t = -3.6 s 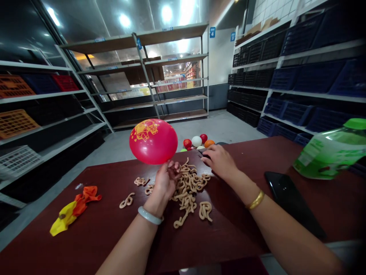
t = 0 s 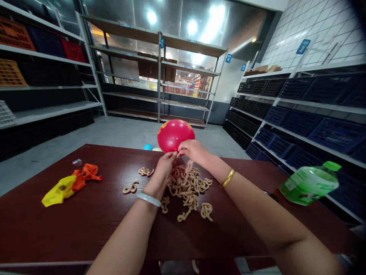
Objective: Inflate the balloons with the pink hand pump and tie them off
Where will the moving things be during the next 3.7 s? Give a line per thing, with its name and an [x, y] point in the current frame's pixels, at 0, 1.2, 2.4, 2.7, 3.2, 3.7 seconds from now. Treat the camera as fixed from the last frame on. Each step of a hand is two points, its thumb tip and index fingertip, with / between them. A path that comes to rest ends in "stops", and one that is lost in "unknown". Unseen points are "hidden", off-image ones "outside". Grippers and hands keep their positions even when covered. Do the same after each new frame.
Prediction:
red balloon with gold print: [176, 136] [203, 148] [191, 130] [183, 133] [185, 131] [191, 144]
beige crinkled string: [188, 165] [184, 135] [178, 159] [179, 160] [187, 167] [191, 166]
right hand: [181, 151]/[179, 154] [177, 96]/[174, 95] unknown

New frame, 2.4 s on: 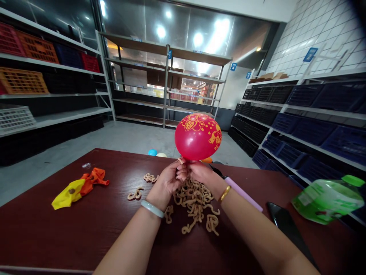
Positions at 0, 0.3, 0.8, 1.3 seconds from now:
red balloon with gold print: [198, 137] [189, 140] [191, 138] [197, 151]
beige crinkled string: [184, 166] [185, 167] [193, 175] [197, 173]
left hand: [187, 162]/[182, 164] [187, 162]/[184, 166] [192, 165]/[194, 167] [197, 172]/[199, 175]

